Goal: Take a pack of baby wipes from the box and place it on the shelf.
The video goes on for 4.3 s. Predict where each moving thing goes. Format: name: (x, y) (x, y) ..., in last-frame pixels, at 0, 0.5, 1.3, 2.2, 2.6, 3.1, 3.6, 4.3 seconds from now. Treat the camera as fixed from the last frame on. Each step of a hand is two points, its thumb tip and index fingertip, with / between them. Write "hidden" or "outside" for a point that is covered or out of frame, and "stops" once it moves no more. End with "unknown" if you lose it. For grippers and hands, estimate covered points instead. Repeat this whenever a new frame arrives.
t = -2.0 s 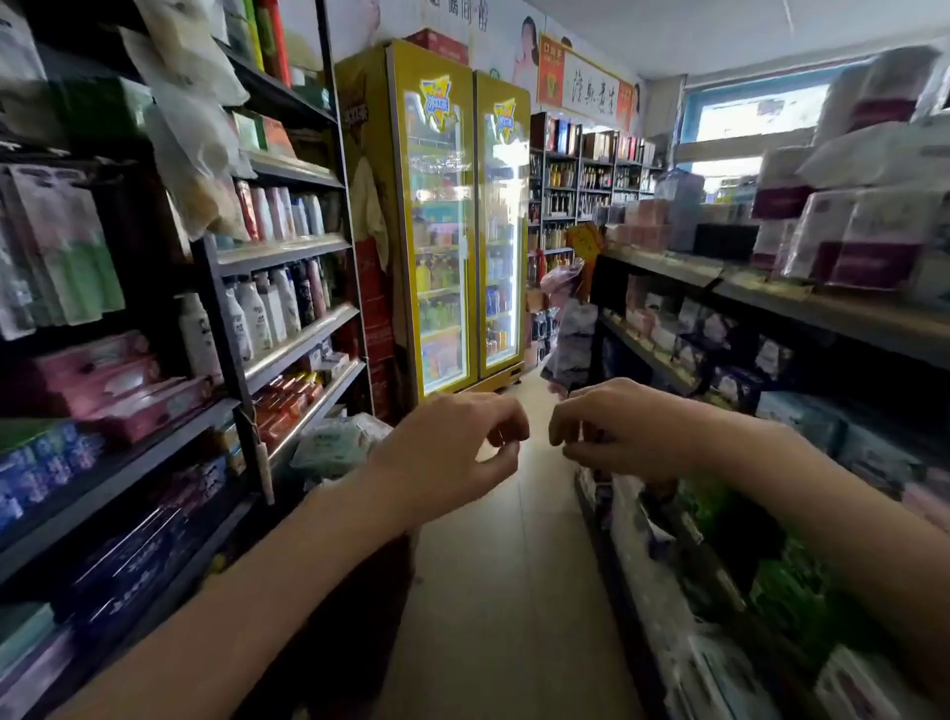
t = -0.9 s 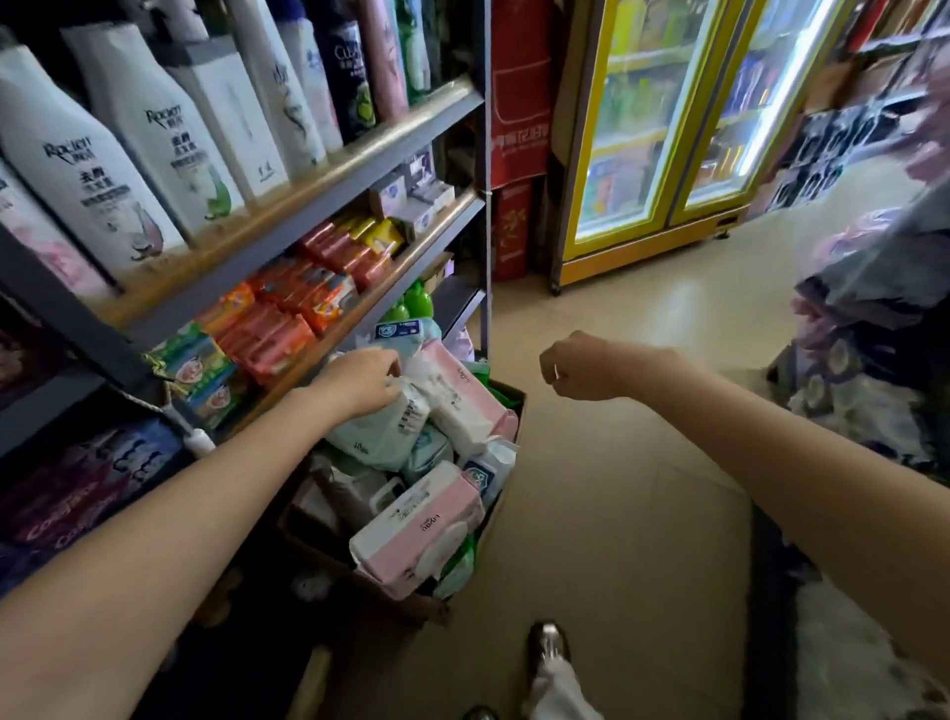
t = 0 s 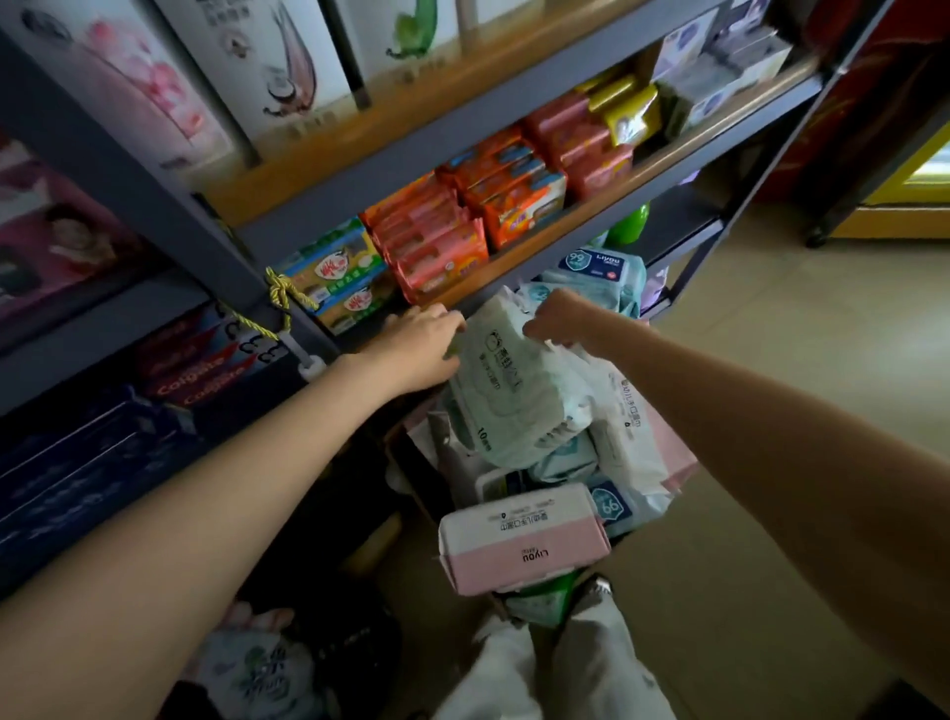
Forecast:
pale green baby wipes pack: (512, 383) (664, 303) hidden hidden hidden hidden hidden hidden
left hand: (461, 349)/(462, 321) (701, 108)/(733, 106) unknown
right hand: (533, 331)/(539, 339) (759, 159)/(793, 175) unknown

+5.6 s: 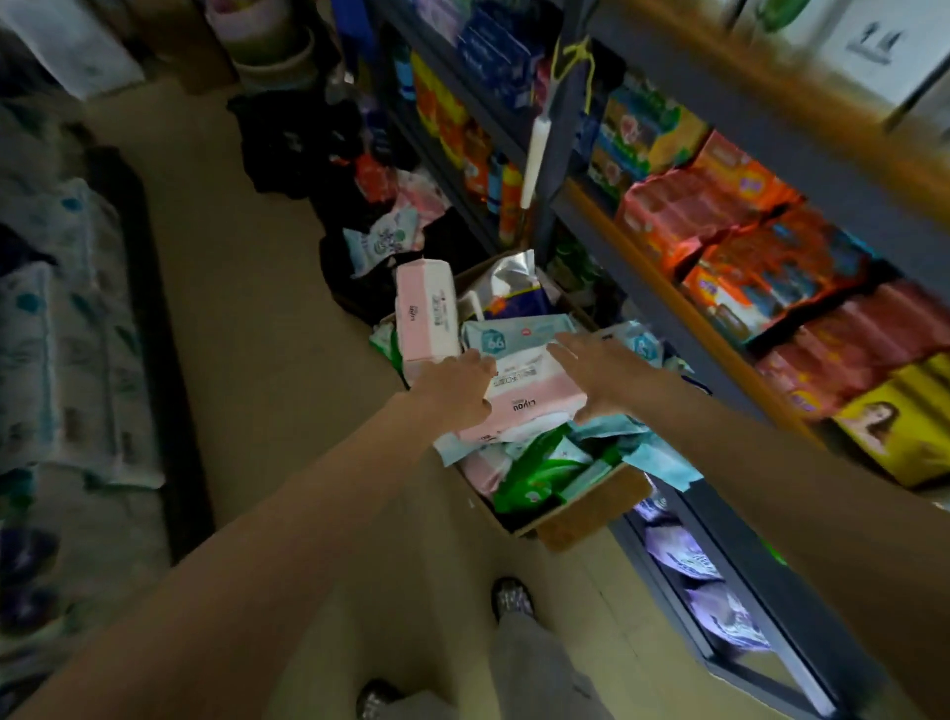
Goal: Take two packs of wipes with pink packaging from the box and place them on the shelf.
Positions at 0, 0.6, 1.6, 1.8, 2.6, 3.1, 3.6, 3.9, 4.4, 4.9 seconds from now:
left hand: (481, 397)/(486, 366) (444, 426)/(439, 369) unknown
right hand: (573, 419)/(550, 336) (541, 423)/(499, 356) unknown

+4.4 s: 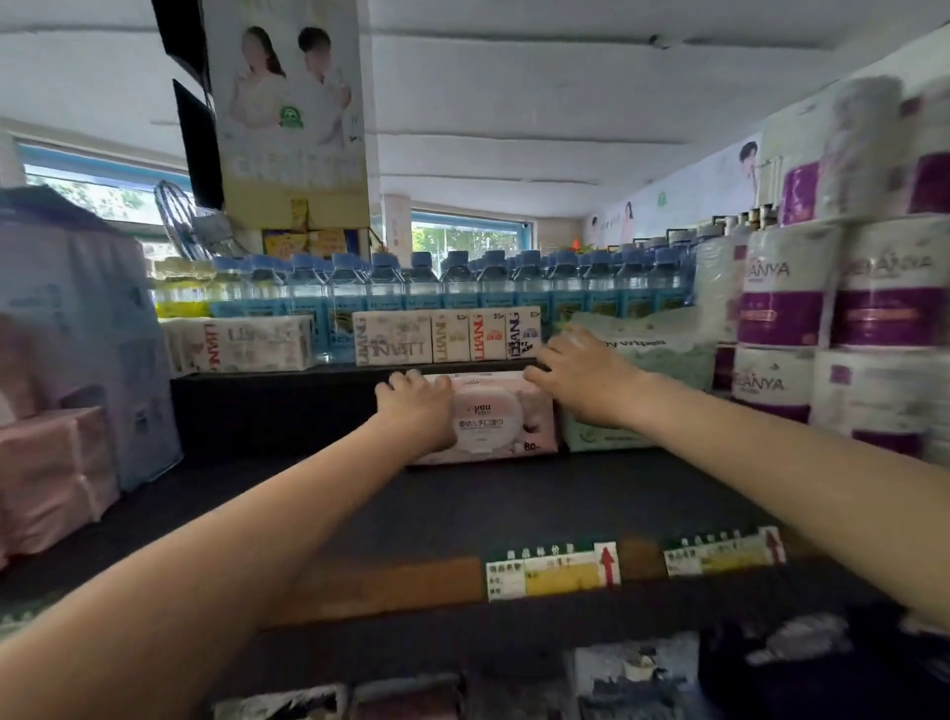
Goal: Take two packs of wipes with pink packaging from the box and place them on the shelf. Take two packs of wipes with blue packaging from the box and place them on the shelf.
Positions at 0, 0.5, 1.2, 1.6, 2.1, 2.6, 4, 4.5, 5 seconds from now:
left hand: (443, 428)/(432, 389) outside unknown

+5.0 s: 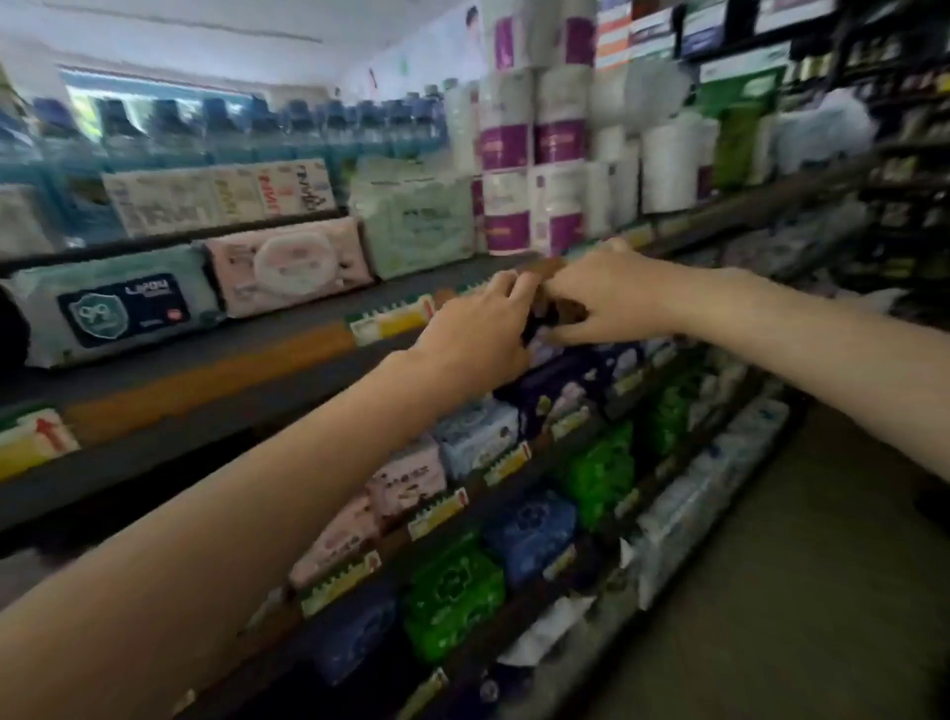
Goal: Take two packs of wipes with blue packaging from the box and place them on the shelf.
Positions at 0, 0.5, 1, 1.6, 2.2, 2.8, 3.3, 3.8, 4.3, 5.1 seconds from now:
blue Liyou wipes pack: hidden hidden hidden hidden hidden outside (502, 7) (182, 170) (150, 250) (97, 294)
left hand: (529, 338)/(533, 275) outside unknown
right hand: (533, 337)/(552, 322) outside unknown

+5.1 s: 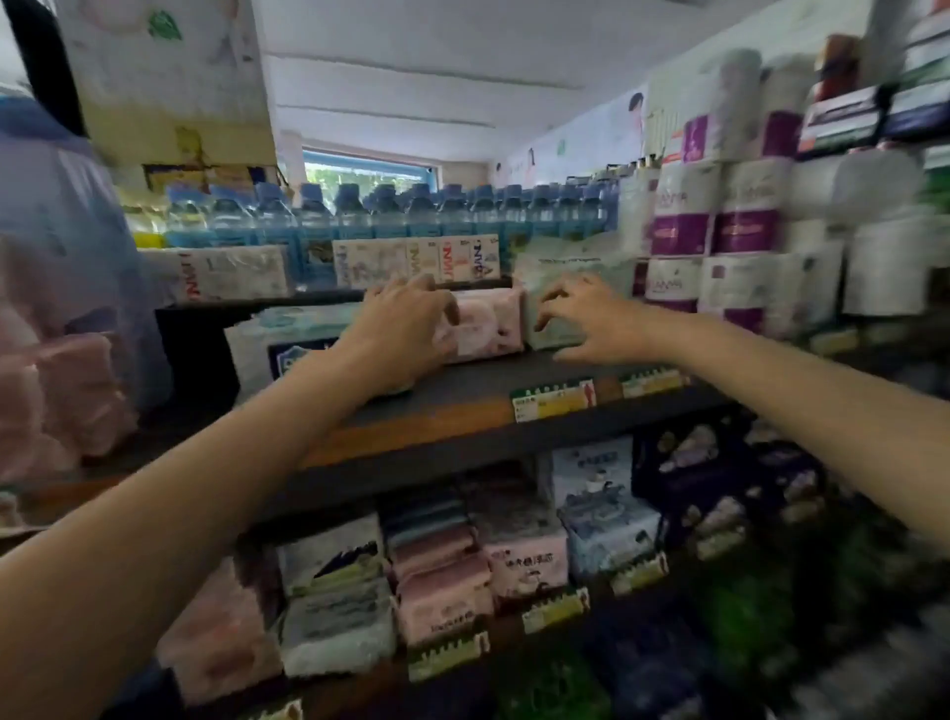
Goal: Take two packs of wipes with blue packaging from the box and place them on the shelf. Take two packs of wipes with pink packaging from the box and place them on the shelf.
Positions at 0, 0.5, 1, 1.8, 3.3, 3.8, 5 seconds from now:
blue Liyou wipes pack: hidden hidden hidden hidden (402, 189) (311, 136) (331, 273)
left hand: (457, 330)/(455, 313) outside unknown

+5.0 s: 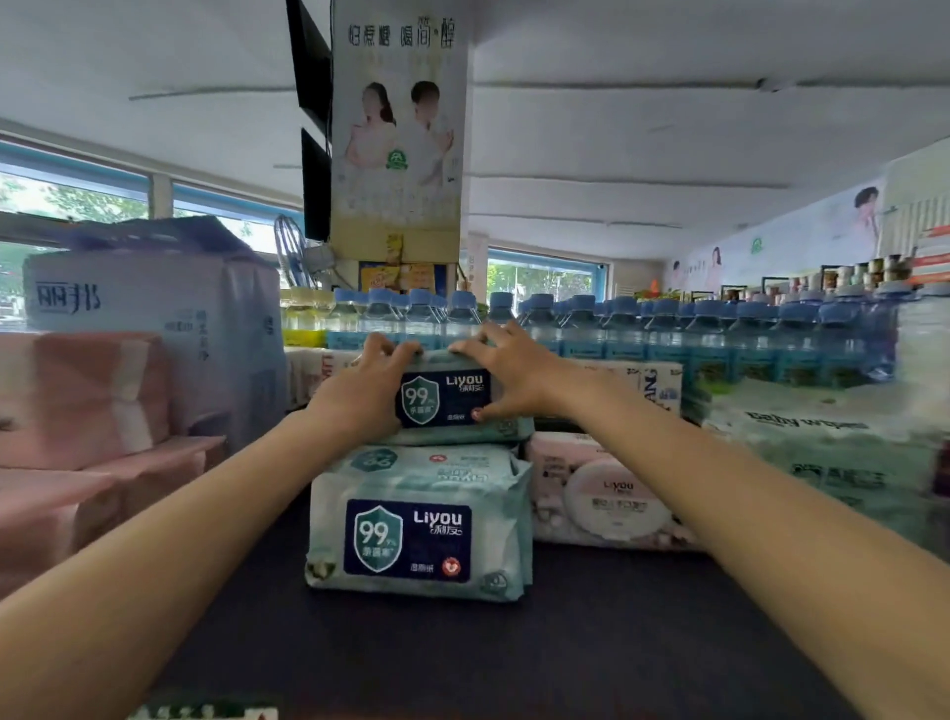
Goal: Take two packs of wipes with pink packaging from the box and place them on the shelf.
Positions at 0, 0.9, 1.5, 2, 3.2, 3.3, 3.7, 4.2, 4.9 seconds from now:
blue Liyou wipes pack: (448, 398) hidden hidden hidden hidden hidden (482, 408) stops
pink wipes pack: hidden hidden hidden hidden hidden hidden hidden outside (687, 282)

